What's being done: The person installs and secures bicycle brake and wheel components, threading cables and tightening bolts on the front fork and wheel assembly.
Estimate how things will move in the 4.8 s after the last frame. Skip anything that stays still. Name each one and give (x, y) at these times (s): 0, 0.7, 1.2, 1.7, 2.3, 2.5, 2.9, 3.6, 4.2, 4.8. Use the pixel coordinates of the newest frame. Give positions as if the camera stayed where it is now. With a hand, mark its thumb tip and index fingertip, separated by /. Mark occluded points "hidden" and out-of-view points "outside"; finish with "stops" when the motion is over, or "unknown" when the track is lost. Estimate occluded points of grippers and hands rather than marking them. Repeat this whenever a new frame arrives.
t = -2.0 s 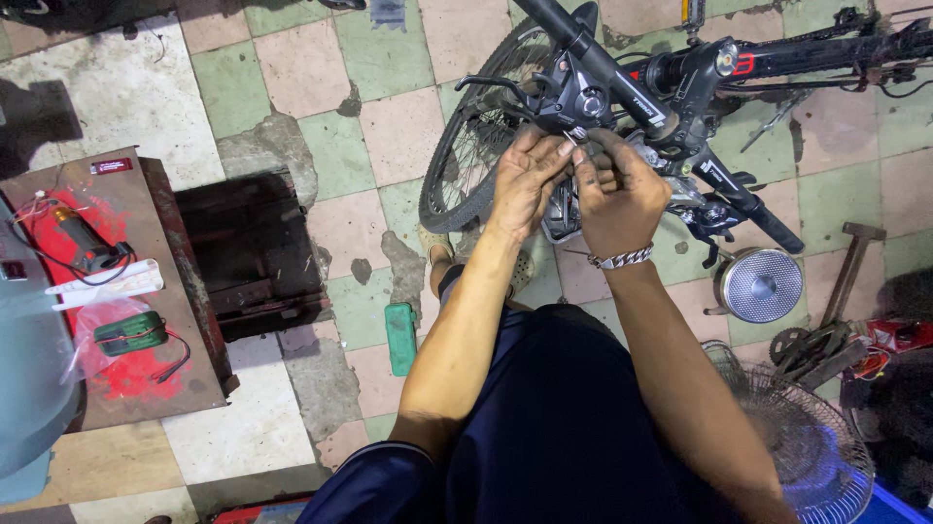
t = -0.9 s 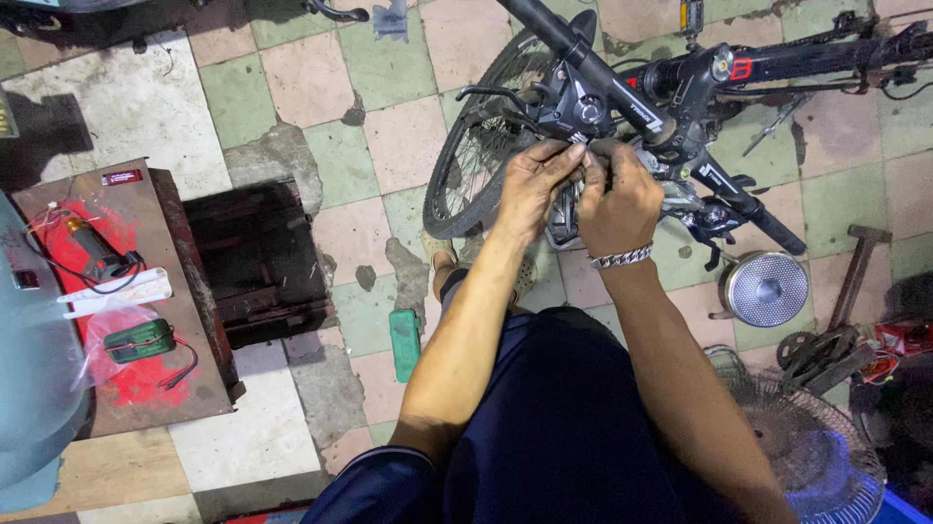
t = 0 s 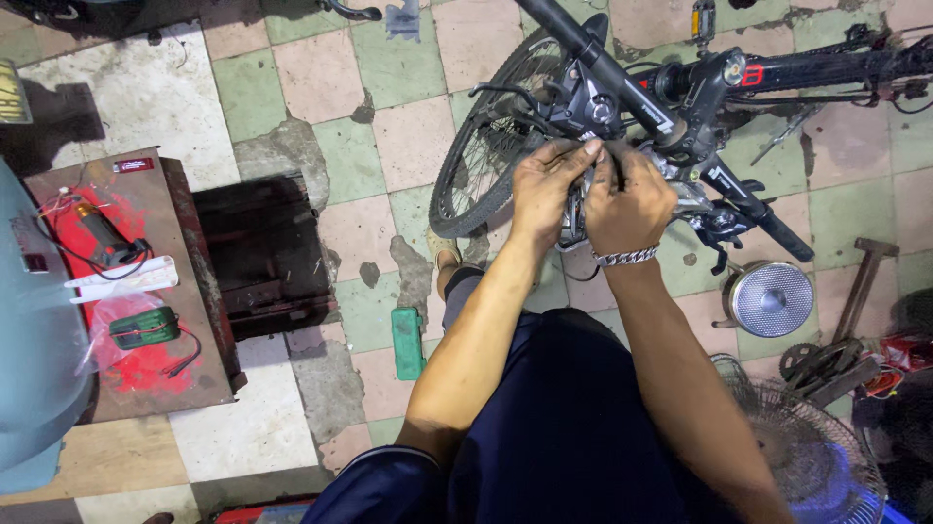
black mountain bicycle: (685, 128) (685, 128) (685, 128) (685, 128) (685, 128) (685, 128) (685, 128) (636, 103) (668, 89) (649, 72)
black brake cable: (595, 172) (589, 167) (585, 168) (593, 177) (601, 160) (605, 162) (609, 154) (563, 164) (519, 97) (548, 44)
left hand: (588, 149)/(588, 145) (583, 143)/(576, 145) (586, 150)/(587, 148) (576, 155)/(574, 144) (564, 122)/(560, 123) (567, 121)/(560, 124) (577, 127)/(578, 129) (538, 101)/(528, 96) (473, 164)/(467, 158) (519, 132)/(512, 130)
right hand: (608, 151)/(612, 142) (601, 161)/(609, 159) (597, 163)/(611, 155) (615, 186)/(611, 162) (621, 204)/(628, 163) (625, 182)/(627, 162) (608, 170)/(618, 153) (708, 270)/(690, 285) (605, 279)/(590, 308) (513, 219)/(492, 245)

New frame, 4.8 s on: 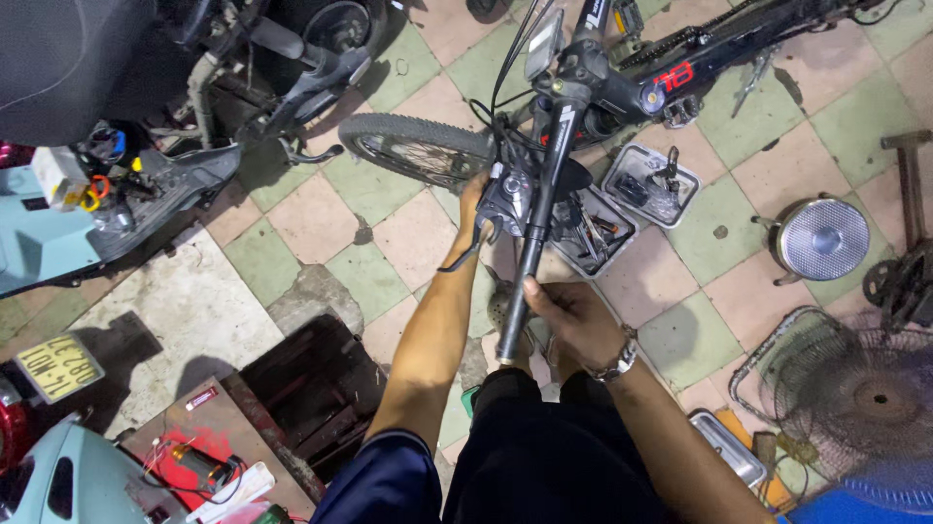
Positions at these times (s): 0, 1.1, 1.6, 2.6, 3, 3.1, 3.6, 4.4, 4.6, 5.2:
black mountain bicycle: (598, 95) (479, 196) stops
black brake cable: (499, 95) hidden (447, 249) (448, 235) (489, 269) (487, 279) hidden hidden hidden (557, 249)
round perforated metal stool: (824, 239) (824, 239) (761, 277) (551, 341) (517, 392) (512, 391) hidden hidden hidden (541, 376)
left hand: (503, 179)/(497, 177) (561, 277)/(563, 279) (525, 276)/(527, 282) (537, 283)/(531, 284) (531, 303)/(527, 301) (526, 301)/(520, 304) (527, 281)/(522, 283) (543, 272)/(537, 272) (539, 286)/(533, 285) (531, 291)/(521, 285)
right hand: (525, 285)/(517, 308) (638, 287)/(634, 283) (670, 282)/(674, 273) (530, 332)/(536, 325) (529, 346)/(533, 341) (541, 338)/(545, 332) (655, 339)/(668, 337) (669, 374)/(669, 379) (642, 364)/(644, 369) (543, 270)/(549, 264)

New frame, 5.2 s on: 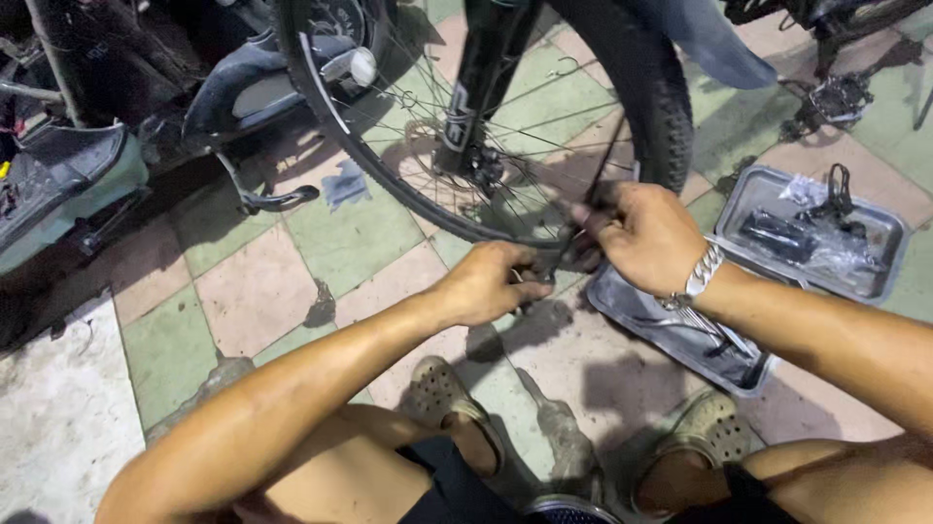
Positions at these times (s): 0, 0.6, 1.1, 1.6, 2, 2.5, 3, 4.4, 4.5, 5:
black mountain bicycle: (503, 73) (503, 73) (484, 76) (488, 75) (523, 114) (586, 160) (610, 134) (637, 136) stops
black brake cable: (598, 175) (568, 64) (541, 30) (516, 67) (626, 132) (720, 181) (680, 133) (625, 163) (622, 162) (616, 159)
left hand: (552, 292)/(533, 287) (491, 199)/(491, 183) (450, 131)/(440, 96) (470, 138)/(435, 93) (505, 185)/(484, 142) (557, 245)/(541, 190) (557, 209)/(533, 155) (550, 264)/(553, 246) (556, 265)/(552, 249) (542, 288)/(538, 280)
right hand: (568, 219)/(587, 224) (530, 92)/(537, 88) (508, 80)/(529, 66) (491, 121)/(506, 86) (596, 190)/(606, 160) (642, 261)/(645, 236) (635, 175)/(640, 187) (598, 230)/(601, 215) (586, 216)/(592, 215) (575, 238)/(596, 238)

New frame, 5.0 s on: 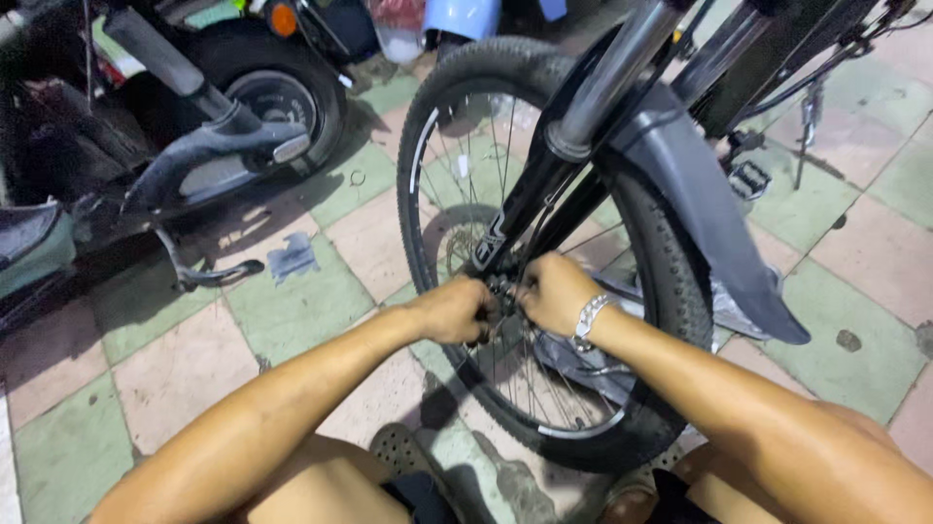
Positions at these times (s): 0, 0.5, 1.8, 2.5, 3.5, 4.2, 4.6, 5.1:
black brake cable: (545, 218) (559, 214) (544, 240) (551, 236) (544, 268) (541, 262) (538, 255) (534, 250)
left hand: (489, 333)/(486, 325) (469, 333)/(483, 319) (512, 276)/(510, 261) (516, 324)/(502, 309) (511, 328)/(515, 313) (512, 335)/(509, 320) (510, 339)/(495, 322) (516, 323)/(504, 303)
right hand: (516, 286)/(534, 286) (537, 269)/(555, 266) (542, 271)/(548, 275) (545, 260)/(554, 256) (512, 315)/(532, 307) (516, 303)/(532, 305) (530, 321)/(532, 309) (548, 322)/(533, 299)

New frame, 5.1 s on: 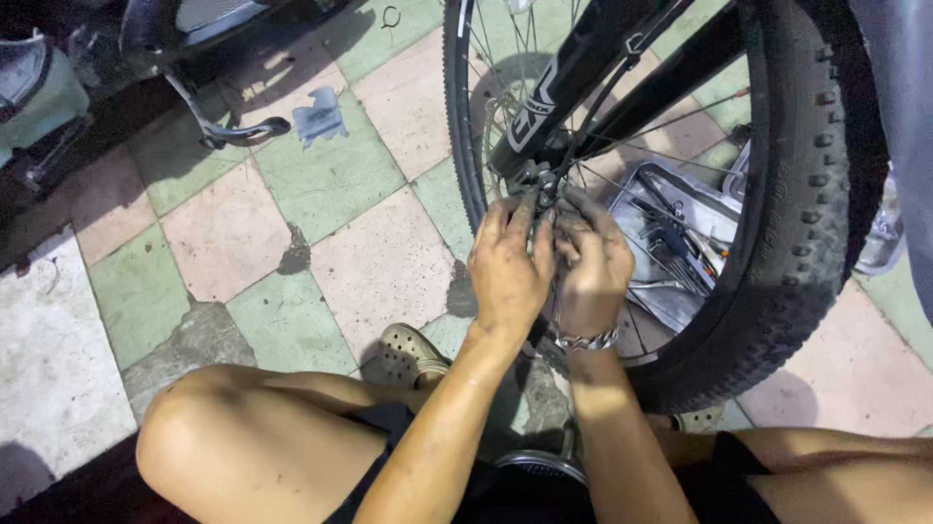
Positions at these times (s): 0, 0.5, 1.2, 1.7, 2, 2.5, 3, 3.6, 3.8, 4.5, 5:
black brake cable: (586, 128) (594, 118) (597, 119) (593, 119) (592, 122) (595, 122) (594, 123) (597, 124) stops
left hand: (545, 223)/(534, 195) (544, 218)/(532, 193) (565, 207)/(537, 194) (560, 214)/(536, 204) (559, 217)/(541, 192) (552, 216)/(534, 192) (561, 208)/(539, 205) (558, 216)/(537, 197) (557, 217)/(546, 198) (565, 222)/(545, 197) (561, 214)/(548, 196)
right hand: (586, 225)/(571, 195) (555, 162)/(569, 159) (556, 167)/(573, 169) (558, 164)/(576, 165) (555, 171)/(567, 168) (558, 170)/(574, 165) (559, 169)/(579, 165) (561, 168)/(580, 170) stops

